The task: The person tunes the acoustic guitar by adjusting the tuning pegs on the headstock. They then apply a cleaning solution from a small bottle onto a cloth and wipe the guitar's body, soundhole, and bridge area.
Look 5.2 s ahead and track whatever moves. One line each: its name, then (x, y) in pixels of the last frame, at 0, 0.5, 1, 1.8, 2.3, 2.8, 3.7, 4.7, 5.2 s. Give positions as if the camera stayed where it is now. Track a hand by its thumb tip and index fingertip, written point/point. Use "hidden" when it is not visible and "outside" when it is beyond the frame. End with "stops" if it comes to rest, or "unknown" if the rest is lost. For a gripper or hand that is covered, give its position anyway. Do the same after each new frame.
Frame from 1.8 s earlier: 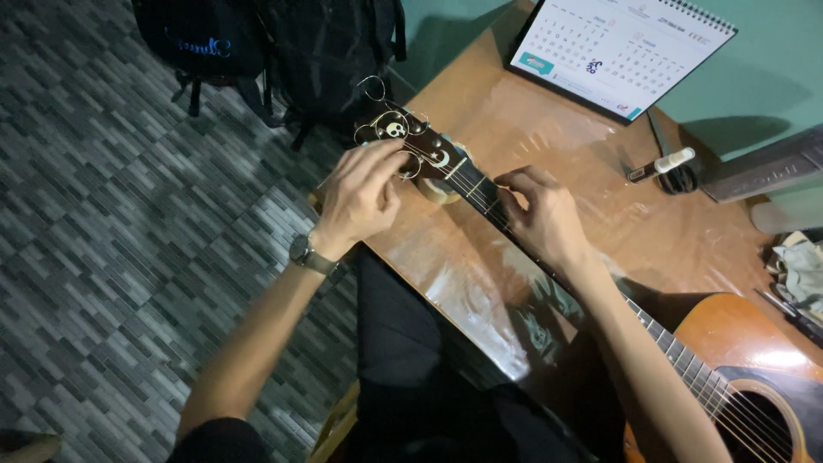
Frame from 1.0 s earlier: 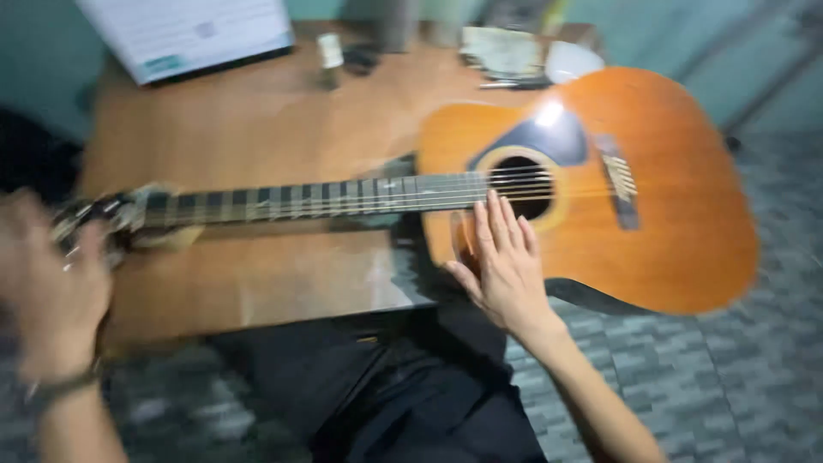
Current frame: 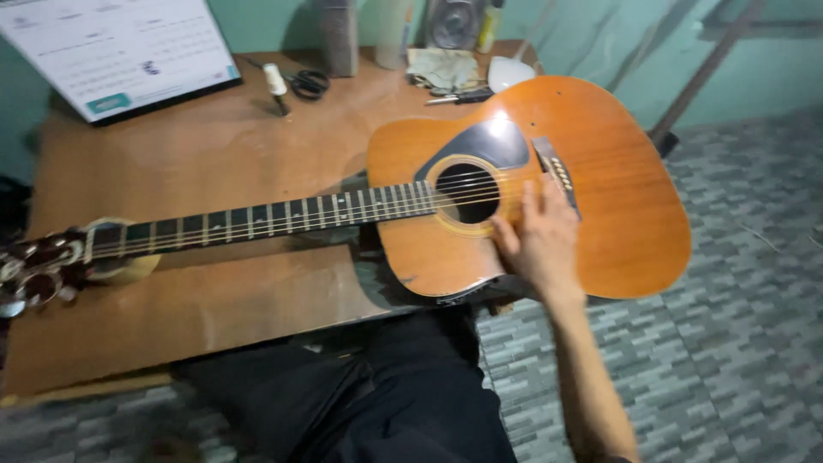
metal tuning peg: hidden hidden outside outside outside outside outside outside (21, 293)
right hand: (493, 220)/(527, 185) (384, 221)/(412, 172) (387, 239)/(389, 192) (351, 241)/(355, 202) (351, 210)/(350, 188) (418, 214)/(408, 192) (421, 203)/(409, 187) (467, 175)/(471, 168) (468, 166)/(478, 168)

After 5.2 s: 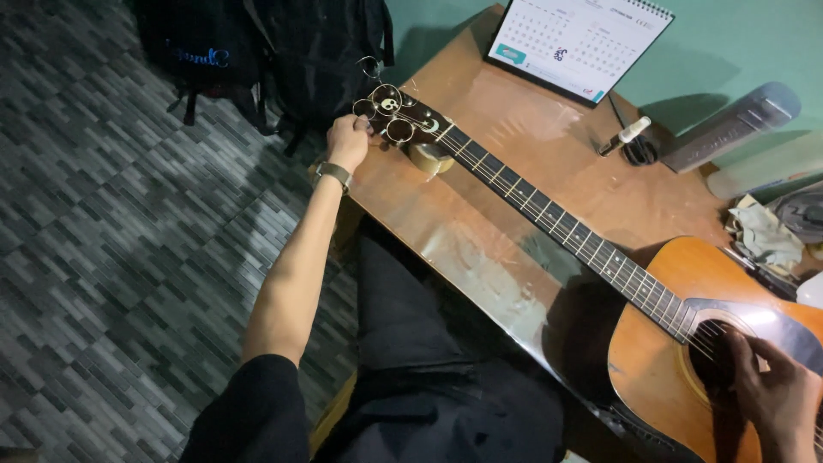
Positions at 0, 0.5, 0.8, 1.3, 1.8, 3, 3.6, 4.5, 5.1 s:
left hand: (364, 117)/(370, 131) (361, 122)/(352, 126) (358, 121)/(356, 125) (350, 130)/(346, 136) (363, 127)/(357, 133) (361, 125)/(358, 136) (358, 125)/(357, 126) (360, 124)/(366, 140) (356, 121)/(366, 132)
right hand: (734, 336)/(736, 344) (716, 341)/(722, 334) (744, 340)/(741, 340) (761, 355)/(756, 349) (719, 354)/(729, 348) (725, 343)/(723, 339) (714, 336)/(710, 329) (726, 342)/(722, 341) (702, 346)/(716, 336)

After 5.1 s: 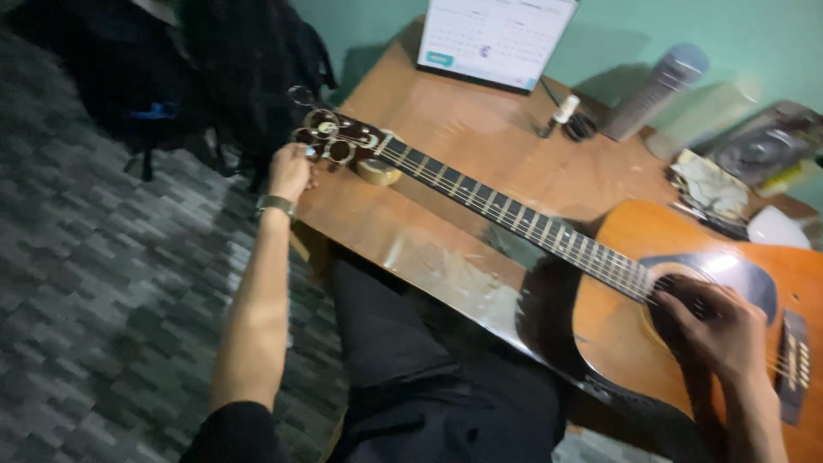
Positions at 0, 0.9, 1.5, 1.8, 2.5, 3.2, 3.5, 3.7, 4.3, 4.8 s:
right hand: (661, 298)/(672, 287) (673, 286)/(669, 284) (659, 297)/(665, 289) (654, 298)/(666, 290) (676, 291)/(674, 286) (673, 291)/(673, 286) (653, 294)/(655, 287) (604, 269)/(612, 251) (619, 278)/(623, 263) (645, 290)/(641, 274)

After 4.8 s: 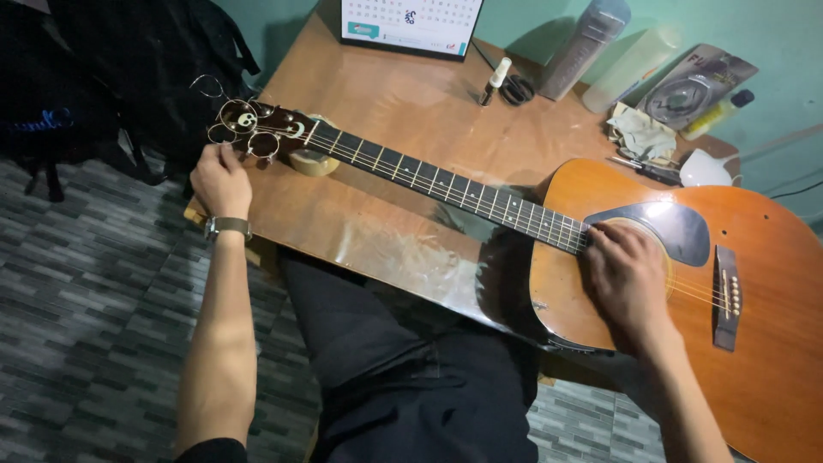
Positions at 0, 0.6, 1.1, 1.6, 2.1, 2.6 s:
left hand: (225, 144)/(231, 151) (226, 144)/(230, 146) (235, 161)/(231, 146) (486, 225)/(482, 186) (343, 186)/(270, 173) (328, 159)/(271, 153)
right hand: (593, 248)/(588, 232) (616, 237)/(614, 231) (607, 264)/(610, 237) (649, 285)/(700, 274) (466, 226)/(470, 169) (474, 212)/(484, 178)

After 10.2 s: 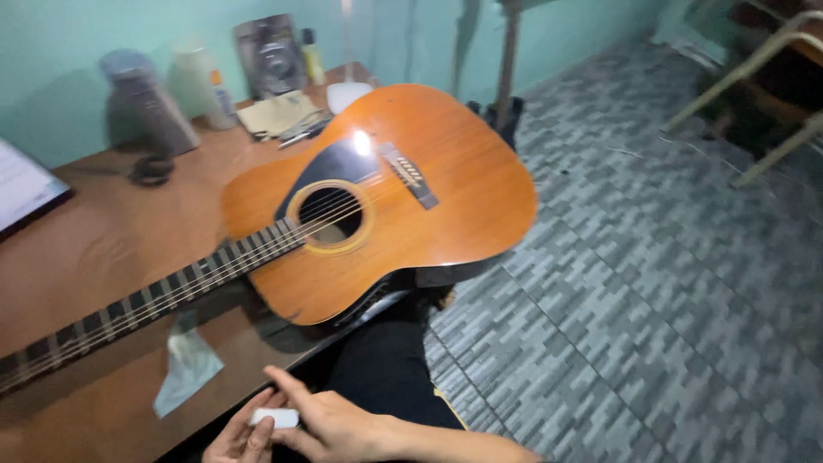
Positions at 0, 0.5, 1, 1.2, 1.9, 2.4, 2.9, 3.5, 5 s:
small spray bottle: (278, 419) (271, 412) (264, 398) (261, 393) (290, 399) (291, 393) (361, 305) (345, 315) (358, 315)
clear plastic bottle cap: (259, 417) (263, 402) (267, 375) (265, 371) (122, 392) stops
left hand: (270, 424)/(269, 393) (263, 402)/(263, 388) (247, 396)/(270, 366) (243, 390)/(262, 367) (113, 400)/(98, 402) (84, 419)/(57, 430) (239, 304)/(203, 284) (238, 304)/(226, 273) (239, 305)/(224, 280)
right hand: (277, 435)/(268, 367) (276, 423)/(262, 374) (263, 406)/(261, 347) (268, 402)/(269, 341) (275, 407)/(274, 391) (291, 395)/(277, 361) (358, 296)/(356, 271) (345, 310)/(336, 284) (353, 308)/(340, 293)

